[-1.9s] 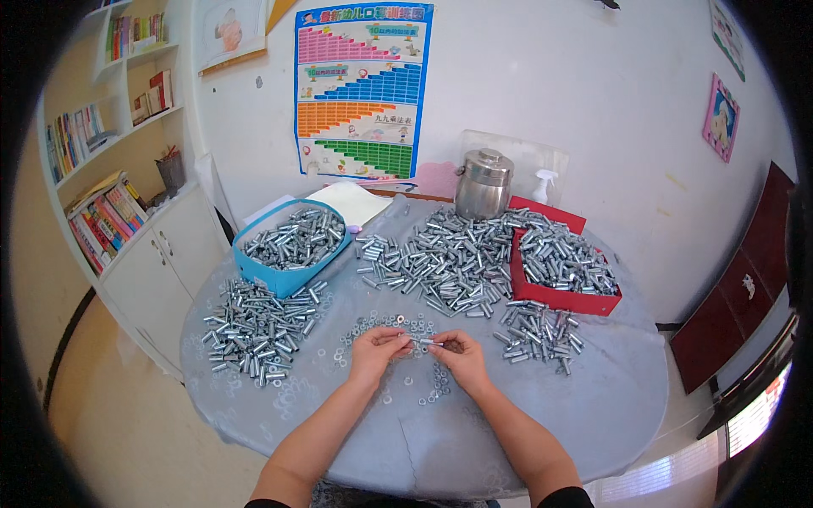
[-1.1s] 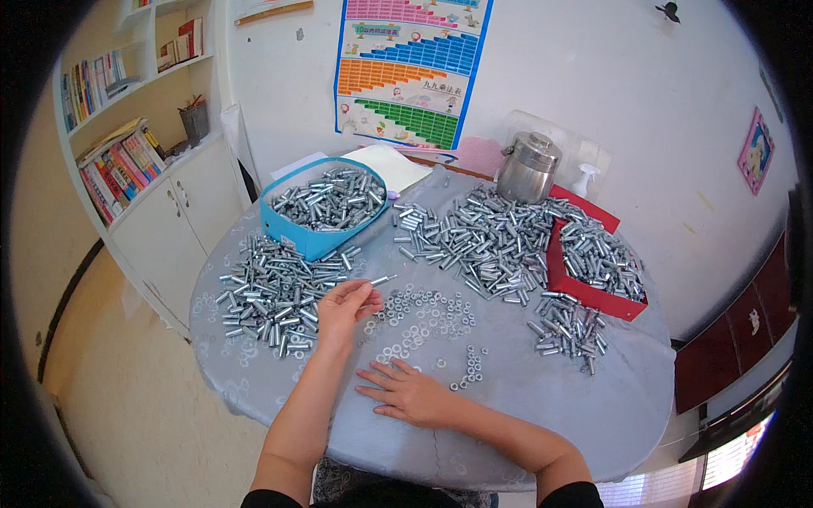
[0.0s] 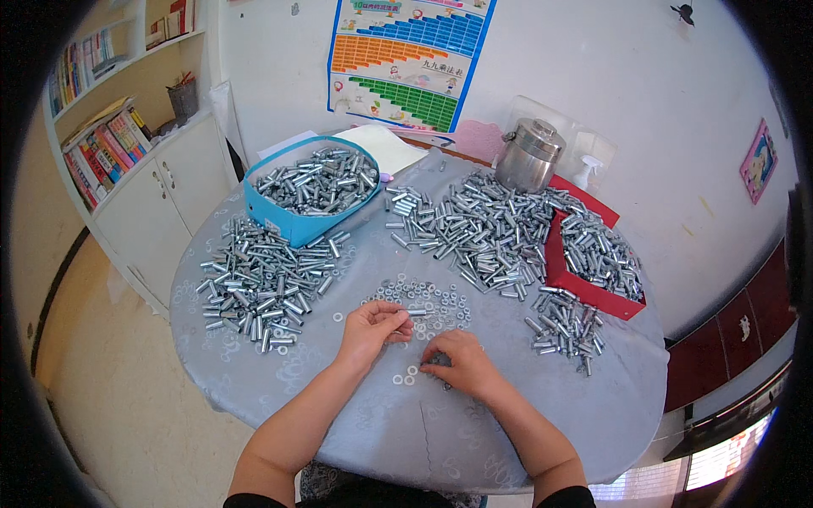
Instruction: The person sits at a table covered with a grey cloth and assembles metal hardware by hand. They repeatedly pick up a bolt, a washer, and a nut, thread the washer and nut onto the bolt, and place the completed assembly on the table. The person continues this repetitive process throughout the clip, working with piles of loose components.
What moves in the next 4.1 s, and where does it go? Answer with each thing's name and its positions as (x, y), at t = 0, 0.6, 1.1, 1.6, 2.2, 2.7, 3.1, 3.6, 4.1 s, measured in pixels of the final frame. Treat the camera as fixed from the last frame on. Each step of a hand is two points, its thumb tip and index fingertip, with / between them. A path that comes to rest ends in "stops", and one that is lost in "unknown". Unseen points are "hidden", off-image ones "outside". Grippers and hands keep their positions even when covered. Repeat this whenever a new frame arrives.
silver expansion bolt with sleeve: (414, 312) (433, 331) (435, 336) (437, 336) (434, 337) (430, 331) (424, 323) (434, 332) (436, 334)
small hex nut: hidden hidden hidden hidden hidden hidden (451, 348) (458, 333) (454, 335)
left hand: (403, 313)/(404, 311) (415, 327)/(418, 330) (418, 331)/(421, 337) (419, 331)/(421, 338) (419, 332)/(421, 339) (414, 325)/(416, 333) (407, 320)/(413, 328) (415, 328)/(421, 335) (420, 330)/(422, 337)
right hand: (428, 369)/(428, 359) (458, 334)/(459, 328) (456, 336)/(453, 331) (463, 330)/(461, 321) (454, 339)/(449, 329) (458, 390)/(452, 376) (456, 357)/(455, 343) (462, 341)/(465, 326) (457, 345)/(458, 328)

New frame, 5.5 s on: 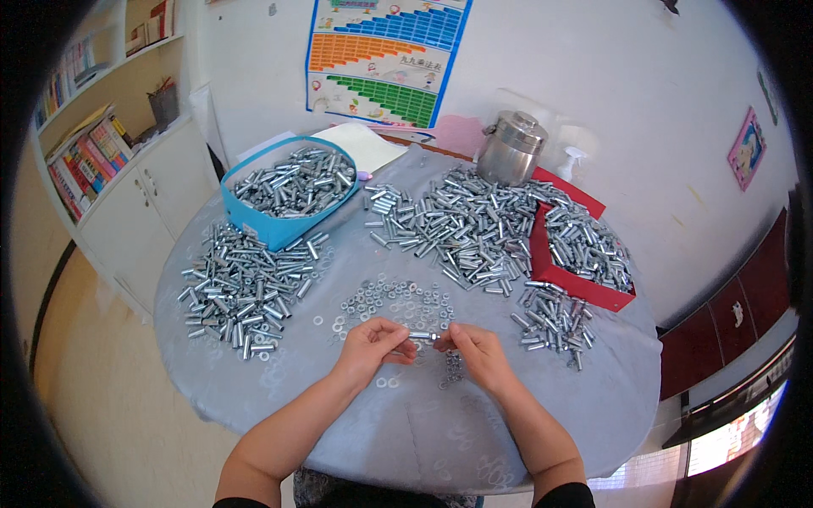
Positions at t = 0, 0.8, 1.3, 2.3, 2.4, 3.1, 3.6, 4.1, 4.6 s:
silver expansion bolt with sleeve: (422, 335) (545, 297) hidden hidden hidden hidden hidden hidden hidden
silver expansion bolt with sleeve: hidden hidden (484, 287) (423, 333) (432, 322) (422, 336) (397, 312) (404, 320) (410, 327)
flat metal washer: (394, 372) (394, 372) (394, 372) (394, 372) (394, 372) (394, 372) (395, 372) (424, 333) (427, 326)
left hand: (403, 331)/(405, 332) (388, 326)/(393, 322) (388, 324)/(393, 319) (400, 332)/(402, 324) (392, 325)/(394, 319) (404, 336)/(408, 335) (379, 312)/(381, 311) (386, 320)/(390, 319) (391, 326)/(395, 328)
right hand: (448, 334)/(437, 333) (545, 302)/(547, 294) (491, 293)/(492, 284) (428, 344)/(430, 328) (437, 332)/(440, 318) (426, 344)/(426, 330) (406, 375)/(400, 361) (429, 336)/(430, 329) (432, 333)/(434, 321)

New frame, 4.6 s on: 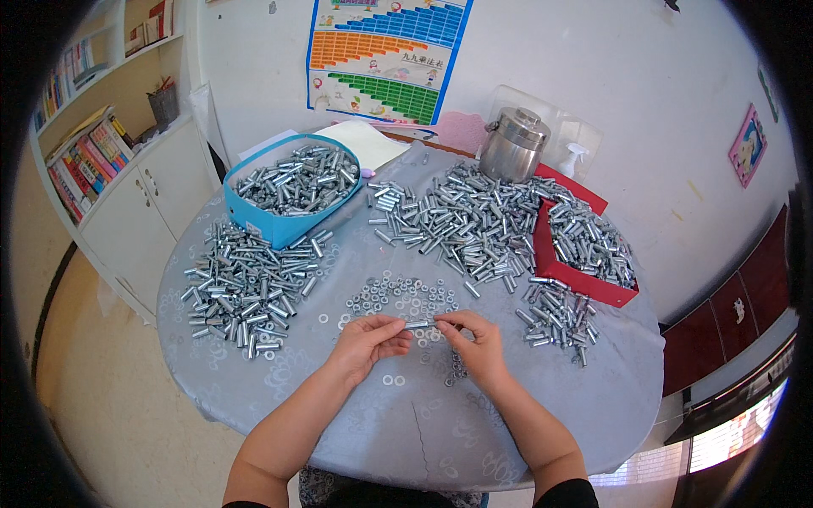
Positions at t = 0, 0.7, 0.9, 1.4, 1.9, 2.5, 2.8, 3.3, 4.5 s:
silver expansion bolt with sleeve: (418, 324) (410, 320) (414, 324) (423, 335) (420, 329) (422, 327) (424, 330) (422, 326) (480, 299)
small hex nut: hidden hidden hidden hidden (449, 342) (441, 327) (441, 330) (437, 326) hidden
right hand: (440, 330)/(441, 318) (431, 356)/(432, 350) (447, 328)/(447, 324) (445, 329)/(440, 326) (450, 346)/(460, 335) (443, 336)/(446, 320) (444, 334)/(445, 334) (444, 327)/(440, 330) (481, 306)/(484, 294)

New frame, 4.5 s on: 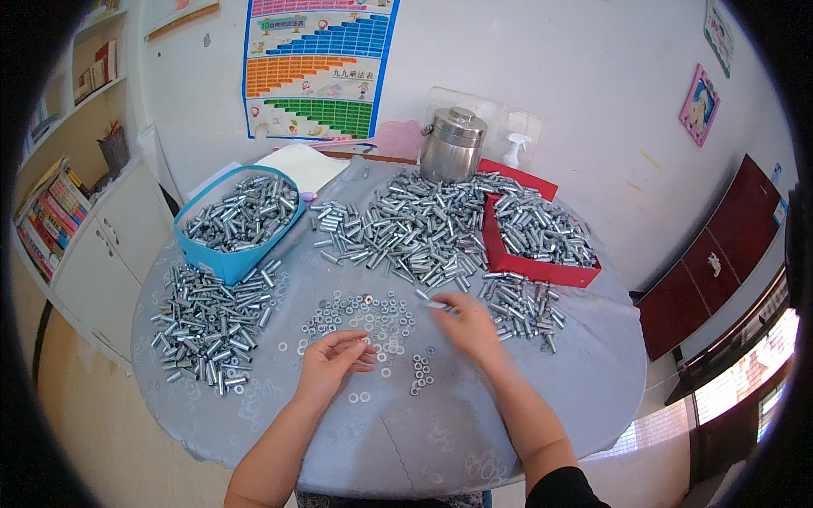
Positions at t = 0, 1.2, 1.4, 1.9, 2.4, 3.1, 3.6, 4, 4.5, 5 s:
silver expansion bolt with sleeve: hidden hidden (436, 278) (411, 312) (379, 345) (383, 347) (352, 331) (352, 335) (373, 343) (367, 336)
flat metal washer: (365, 396) (365, 396) (365, 396) (365, 396) (365, 396) (365, 396) (366, 396) (377, 356) (385, 342) hidden
left hand: (362, 344)/(368, 336) (356, 338)/(362, 335) (355, 338)/(362, 335) (364, 345)/(367, 335) (371, 351)/(369, 341) (380, 360)/(377, 348) (355, 339)/(349, 324) (349, 335)/(347, 324) (358, 340)/(363, 341) (351, 336)/(356, 337)
right hand: (437, 312)/(439, 300) (441, 286)/(440, 281) (439, 284)/(442, 280) (419, 319)/(418, 310) (402, 341)/(397, 334) (387, 352)/(382, 327) (376, 401)/(371, 391) (384, 363)/(382, 355) (394, 345)/(390, 337) (397, 363)/(394, 354)

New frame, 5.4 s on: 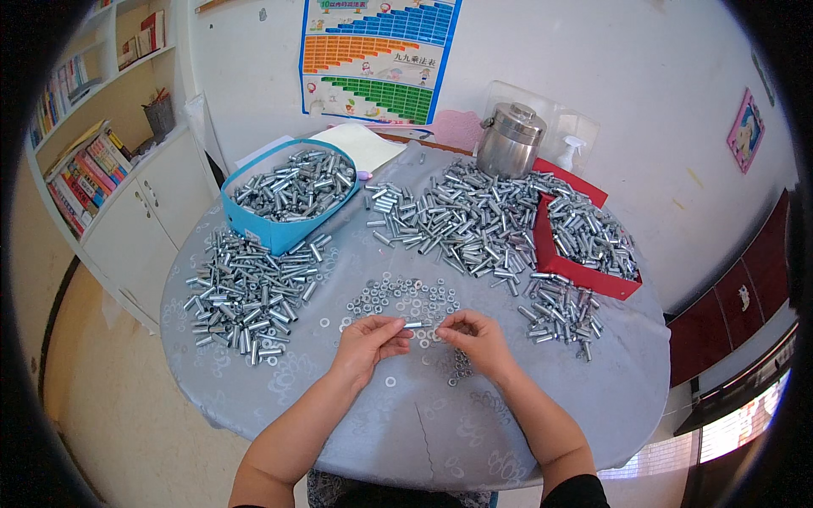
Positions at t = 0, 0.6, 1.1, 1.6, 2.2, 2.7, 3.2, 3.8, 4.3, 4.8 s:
silver expansion bolt with sleeve: (414, 325) (421, 331) (417, 328) (420, 330) (419, 330) (422, 333) (429, 327) (554, 286) hidden hidden
silver expansion bolt with sleeve: hidden hidden hidden hidden hidden hidden hidden hidden (498, 279) (454, 304)
small hex nut: hidden hidden (471, 340) (438, 332) (436, 331) (433, 334) hidden hidden hidden hidden
right hand: (440, 336)/(440, 331) (447, 330)/(444, 320) (473, 345)/(474, 334) (443, 340)/(443, 325) (440, 337)/(439, 328) (442, 337)/(440, 332) (447, 332)/(444, 317) (556, 287)/(558, 277) (507, 285)/(504, 278) (462, 313)/(466, 303)

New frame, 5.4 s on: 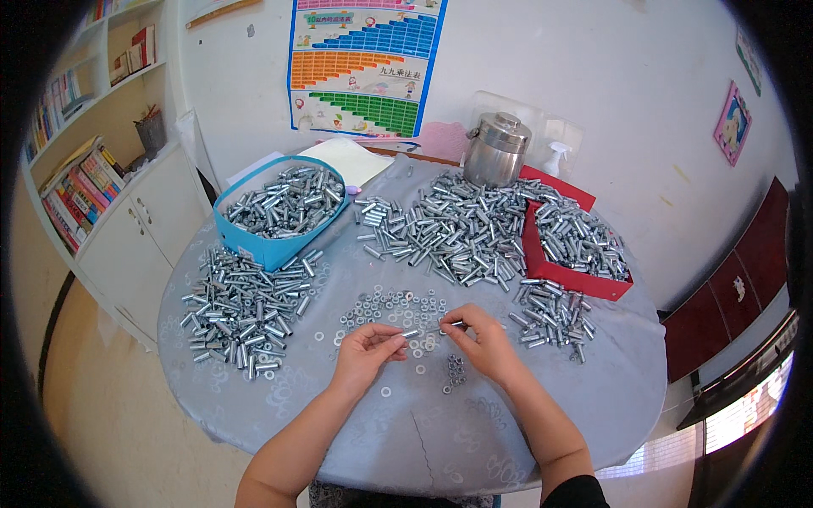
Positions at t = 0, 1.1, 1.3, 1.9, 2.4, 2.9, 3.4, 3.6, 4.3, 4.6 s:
silver expansion bolt with sleeve: (409, 334) (380, 319) (376, 316) (406, 340) (408, 337) (399, 332) (400, 335) (400, 335) (409, 342) (405, 340)
flat metal washer: (385, 391) (385, 392) (386, 393) (418, 343) (416, 338) hidden hidden hidden hidden hidden
left hand: (400, 340)/(401, 333) (384, 329)/(380, 315) (382, 326)/(376, 309) (390, 332)/(391, 331) (392, 334)/(394, 337) (382, 328)/(383, 331) (384, 330)/(384, 333) (385, 330)/(384, 333) (393, 335)/(393, 340) (390, 335)/(391, 339)
right hand: (446, 331)/(445, 323) (391, 396)/(391, 385) (393, 394)/(395, 385) (423, 345)/(425, 340) (425, 350)/(425, 333) (431, 357)/(432, 348) (433, 351)/(434, 343) (432, 344)/(431, 337) stops

